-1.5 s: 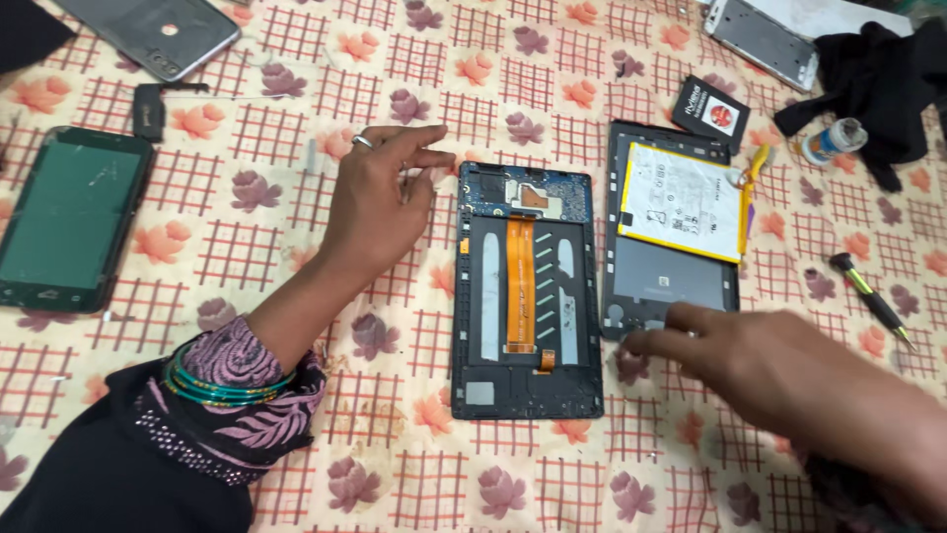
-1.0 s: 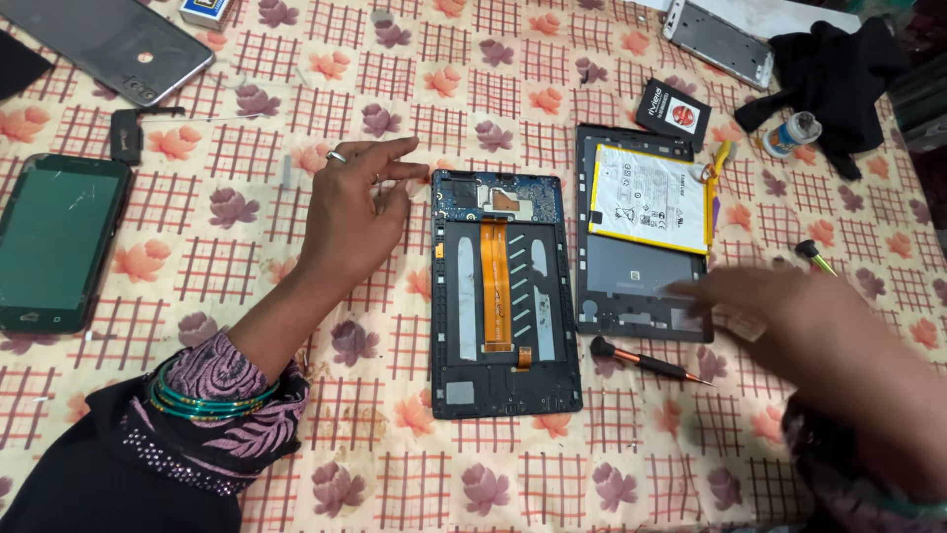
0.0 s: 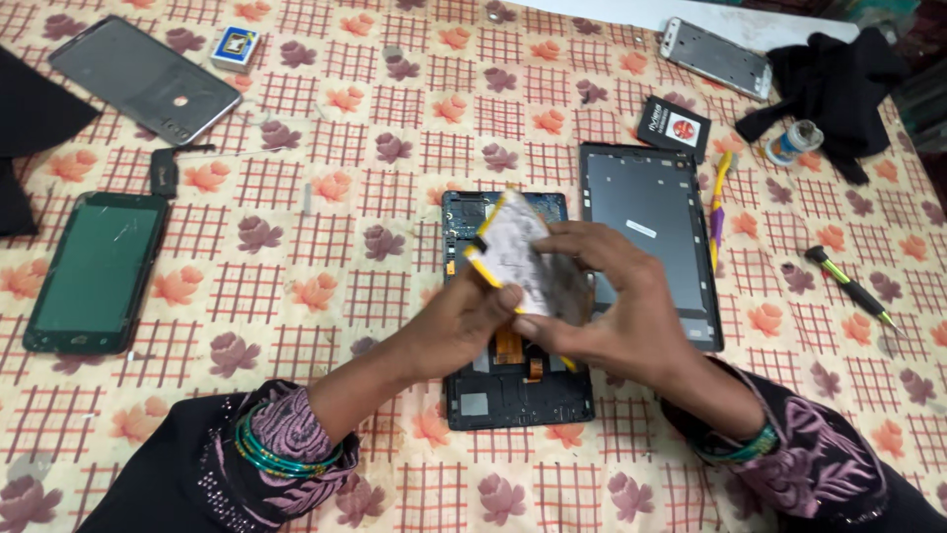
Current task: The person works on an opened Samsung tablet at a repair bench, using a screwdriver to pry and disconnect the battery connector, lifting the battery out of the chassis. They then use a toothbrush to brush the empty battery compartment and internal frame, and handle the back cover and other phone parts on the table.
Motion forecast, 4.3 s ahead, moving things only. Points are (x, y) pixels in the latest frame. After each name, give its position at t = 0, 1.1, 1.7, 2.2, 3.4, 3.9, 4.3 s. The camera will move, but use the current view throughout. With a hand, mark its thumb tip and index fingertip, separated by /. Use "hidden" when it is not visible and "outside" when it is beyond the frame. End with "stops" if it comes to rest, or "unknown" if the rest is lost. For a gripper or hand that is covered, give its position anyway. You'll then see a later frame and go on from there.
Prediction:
white Samsung battery with yellow edges: (525, 266) (476, 273) (541, 241) (550, 263) (525, 294) (524, 307) (524, 311)
left hand: (520, 288)/(541, 252) (402, 212)/(523, 241) (483, 224)/(500, 187) (479, 252)/(488, 245) (475, 292)/(465, 289) (481, 306)/(466, 299) (481, 309)/(462, 304)
right hand: (528, 325)/(539, 247) (570, 264)/(570, 190) (589, 269)/(592, 226) (598, 272)/(616, 279) (572, 286)/(563, 224) (574, 301)/(562, 240) (569, 309)/(560, 247)

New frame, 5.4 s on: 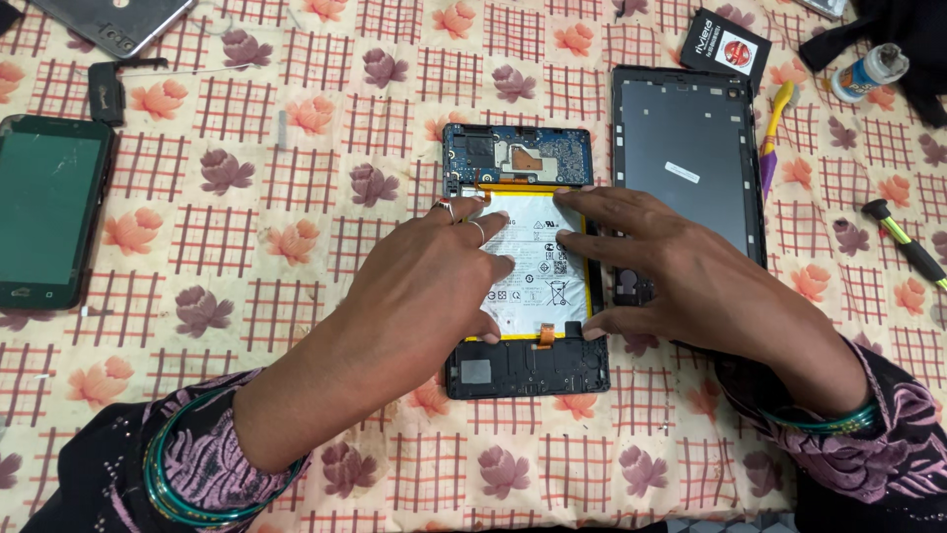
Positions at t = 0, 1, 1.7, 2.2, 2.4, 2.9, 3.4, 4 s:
left hand: (484, 341)/(496, 274) (448, 213)/(467, 163) (447, 245)/(461, 200) (414, 239)/(463, 205) (407, 244)/(458, 209) (458, 275)/(461, 208) (472, 321)/(465, 201) (468, 321)/(460, 203)
right hand: (603, 333)/(558, 235) (592, 339)/(556, 240) (593, 339)/(555, 241) (592, 335)/(551, 238) (592, 335)/(551, 238) (595, 310)/(575, 230) (589, 309)/(568, 229) (579, 294)/(553, 246)

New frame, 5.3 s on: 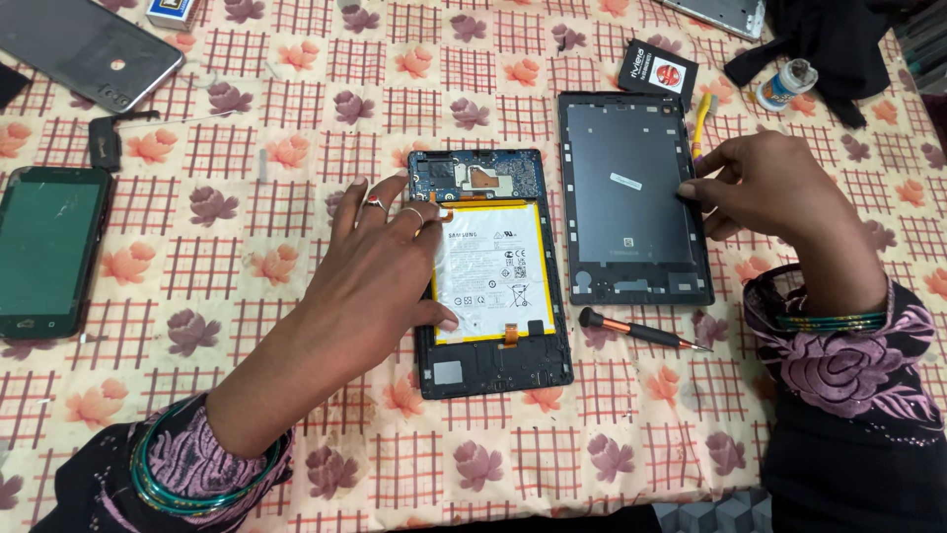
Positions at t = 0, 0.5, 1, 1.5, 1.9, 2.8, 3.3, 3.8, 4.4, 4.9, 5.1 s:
grey Samsung tablet back cover: (632, 197) (636, 196) (639, 120) (563, 189) (589, 216) (486, 122) (505, 148) (529, 97) (545, 125) (662, 244) (619, 257)
left hand: (444, 328)/(439, 232) (457, 327)/(441, 223) (495, 253)/(465, 165) (496, 249)/(524, 226) (531, 299)/(558, 290) (386, 141)/(423, 118) (391, 139)/(430, 125) (443, 191)/(458, 182) (479, 234)/(501, 221) (541, 328)/(560, 333) (536, 321)/(559, 320)
right hand: (689, 191)/(703, 183) (705, 183)/(708, 177) (739, 99)/(738, 81) (622, 192)/(651, 94) (542, 332)/(600, 142) (571, 305)/(624, 133) (571, 281)/(547, 218) (636, 181)/(670, 124) (568, 258)/(678, 116) (518, 356)/(532, 196) (579, 250)/(682, 82)

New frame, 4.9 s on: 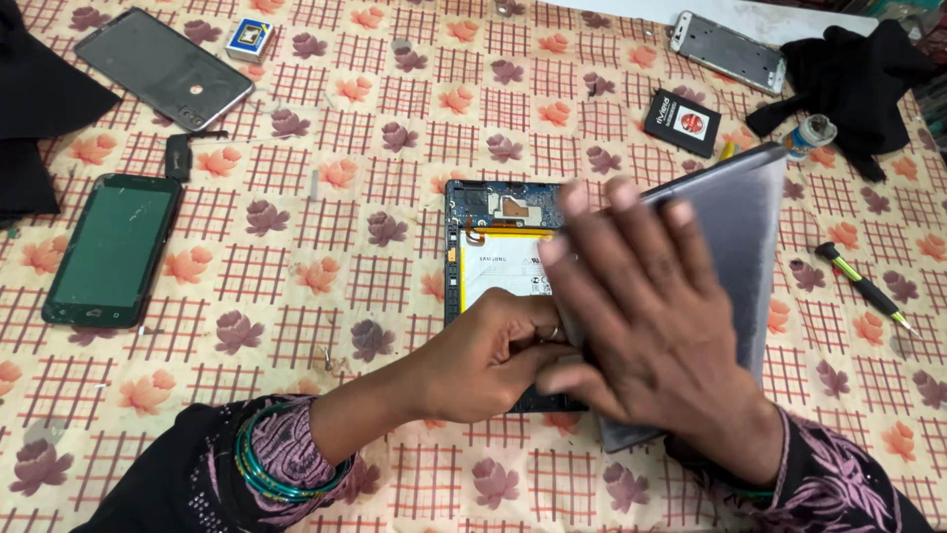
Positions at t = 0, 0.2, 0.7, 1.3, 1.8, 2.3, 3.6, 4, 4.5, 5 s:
grey Samsung tablet back cover: (688, 281) (646, 292) (531, 157) (422, 124) (385, 127) (513, 259) (516, 290) stops
black and orange screwdriver: (664, 363) (664, 363) (664, 363) (667, 368) (711, 340) hidden hidden hidden hidden hidden
left hand: (567, 354)/(585, 360) (563, 347)/(585, 347) (457, 198)/(478, 183) (327, 117)/(344, 91) (294, 112)/(317, 88) (445, 208)/(458, 192) (451, 270)/(443, 246) (449, 362)/(430, 178) (450, 379)/(441, 185) (448, 377)/(451, 194)
right hand: (546, 379)/(568, 230) (611, 282)/(713, 137) (682, 197)/(703, 122) (631, 361)/(627, 338) (691, 313)/(709, 300) (608, 248)/(598, 206) (577, 278)/(578, 230) (572, 353)/(572, 194) (571, 361)/(567, 202) (571, 363)/(565, 208)

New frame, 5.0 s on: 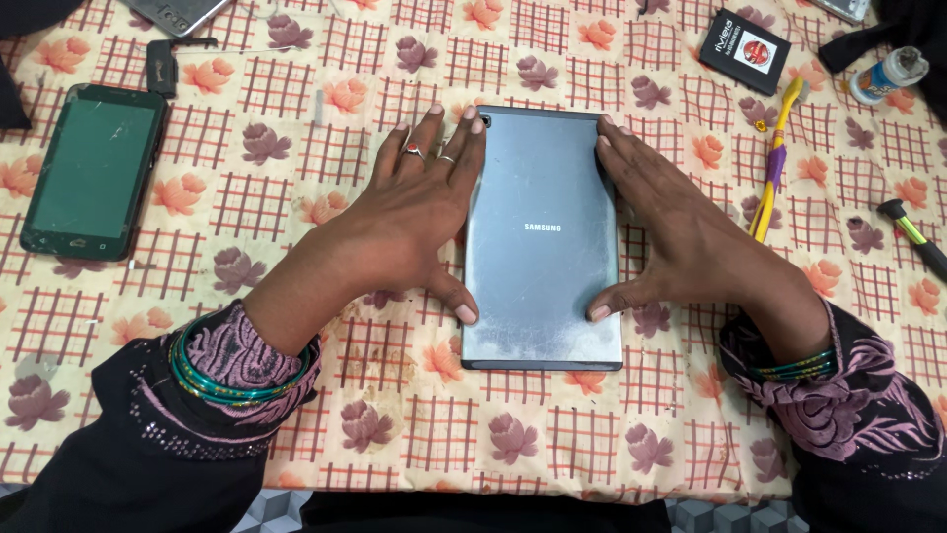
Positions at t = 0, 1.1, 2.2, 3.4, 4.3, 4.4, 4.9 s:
grey Samsung tablet back cover: (542, 237) (542, 236) (544, 235) (543, 231) (543, 227) (548, 224) (557, 221)
left hand: (466, 327)/(476, 123) (462, 322)/(478, 136) (460, 315)/(478, 173) (584, 381)/(601, 319) (590, 374)/(608, 311) stops
right hand: (598, 318)/(605, 144) (539, 346)/(522, 311) (561, 314)/(588, 156) (443, 104)/(467, 96) (445, 92)/(469, 89) (447, 78)/(472, 95) (460, 74)/(474, 103)

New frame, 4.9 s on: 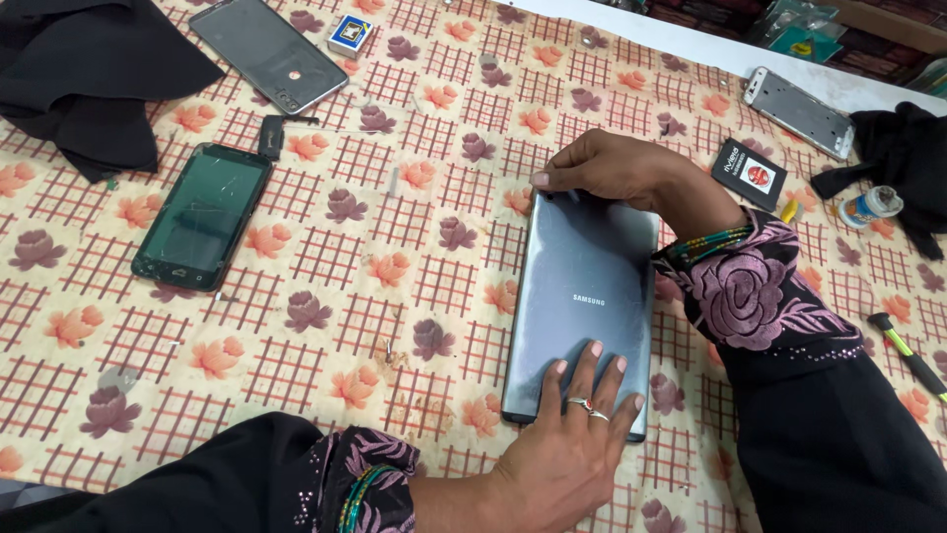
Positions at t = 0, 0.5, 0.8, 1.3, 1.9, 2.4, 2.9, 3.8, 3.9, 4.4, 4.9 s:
grey Samsung tablet back cover: (586, 308) (584, 308) (595, 305) (584, 310) (582, 310) (582, 302) (579, 294) (582, 270) stops
black tablet chassis with circuit board: (583, 311) (581, 311) (594, 308) (583, 313) (580, 313) (582, 305) (579, 296) (581, 274) stops
left hand: (605, 459)/(631, 394) (606, 455)/(631, 391) (600, 360)/(596, 275) (544, 231)/(551, 232) (541, 230)/(548, 232) (533, 219)/(544, 231) (527, 213)/(539, 220) (528, 236)/(537, 243) (528, 237)/(537, 245) (526, 233)/(536, 251) (532, 252)/(518, 239)
right hand: (515, 178)/(522, 201) (511, 186)/(522, 200) (538, 181)/(535, 184) (595, 153)/(579, 154) (648, 199)/(635, 210) (635, 234)/(622, 250) (618, 356)/(610, 311) (619, 345)/(620, 270) (619, 346)/(618, 271) (629, 344)/(642, 277) (630, 332)/(645, 286)

